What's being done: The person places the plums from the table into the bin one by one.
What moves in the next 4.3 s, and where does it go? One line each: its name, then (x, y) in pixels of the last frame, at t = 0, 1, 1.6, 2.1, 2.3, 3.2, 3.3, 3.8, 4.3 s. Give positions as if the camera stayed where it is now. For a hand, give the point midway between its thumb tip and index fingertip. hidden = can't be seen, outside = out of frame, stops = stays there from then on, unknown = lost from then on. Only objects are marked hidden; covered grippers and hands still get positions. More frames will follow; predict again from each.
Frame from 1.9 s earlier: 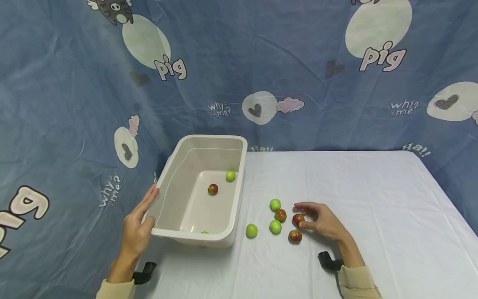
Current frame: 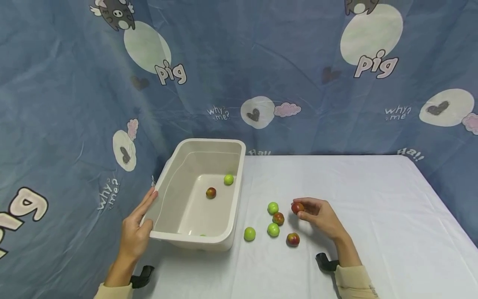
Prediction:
red plum: (297, 208) (296, 195) (295, 178) (286, 168) (280, 166) (256, 159) (253, 159) (237, 158) (226, 163)
right hand: (287, 207) (286, 195) (285, 179) (277, 169) (270, 166) (247, 160) (244, 160) (229, 161) (216, 165)

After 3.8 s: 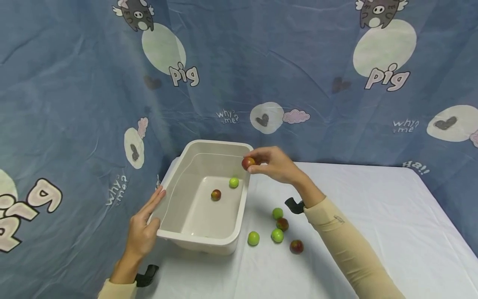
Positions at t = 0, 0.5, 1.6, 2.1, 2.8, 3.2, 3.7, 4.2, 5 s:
red plum: (248, 163) (236, 167) (229, 233) hidden hidden hidden hidden hidden hidden
right hand: (239, 164) (227, 168) (231, 169) (245, 166) (266, 169) (275, 176) (286, 186) (291, 202) (295, 217)

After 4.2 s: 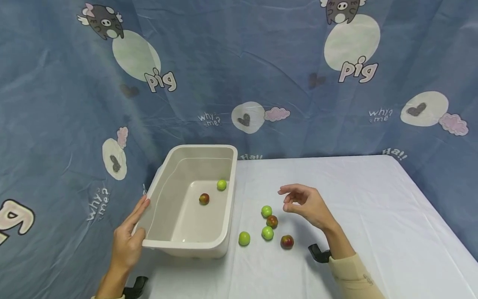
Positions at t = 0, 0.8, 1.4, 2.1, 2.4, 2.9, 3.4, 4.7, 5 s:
red plum: (287, 242) (287, 242) (287, 242) (287, 242) (287, 241) (287, 241) (287, 237) (286, 219) (287, 212)
right hand: (274, 199) (280, 213) (281, 223) (276, 234) (276, 238) (275, 241) (275, 240) (274, 222) (274, 215)

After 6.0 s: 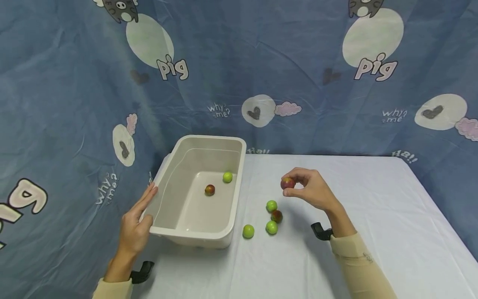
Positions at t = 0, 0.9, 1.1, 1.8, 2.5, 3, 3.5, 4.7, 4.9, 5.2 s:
red plum: (288, 183) (268, 165) (262, 164) (238, 160) (225, 161) (228, 207) stops
right hand: (275, 188) (255, 170) (249, 169) (224, 165) (212, 166) (216, 166) (233, 166) (269, 170) (272, 172) (275, 180)

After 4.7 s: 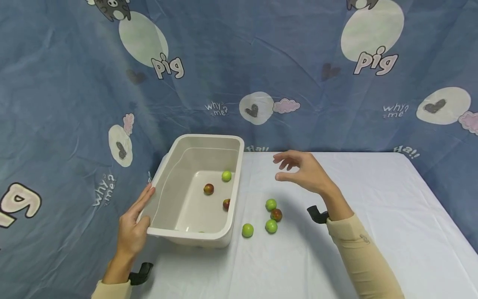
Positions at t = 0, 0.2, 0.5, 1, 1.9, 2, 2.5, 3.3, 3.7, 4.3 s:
right hand: (266, 168) (270, 171) (273, 178) (274, 187) (274, 197) (273, 196) (266, 197) (261, 202) stops

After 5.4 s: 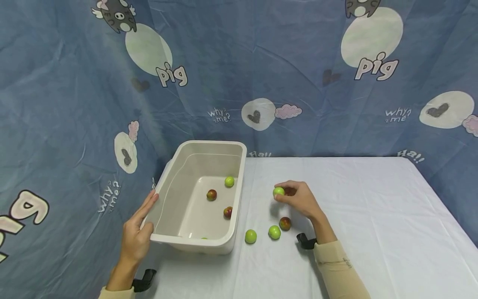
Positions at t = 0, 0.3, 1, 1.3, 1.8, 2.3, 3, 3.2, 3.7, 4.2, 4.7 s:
green plum: (279, 193) (280, 188) (275, 173) (266, 163) (252, 159) (239, 154) (219, 156) (214, 158) (188, 184) stops
right hand: (267, 192) (268, 187) (266, 171) (259, 163) (248, 159) (237, 152) (221, 156) (216, 158) (219, 159) (228, 160) (244, 163)

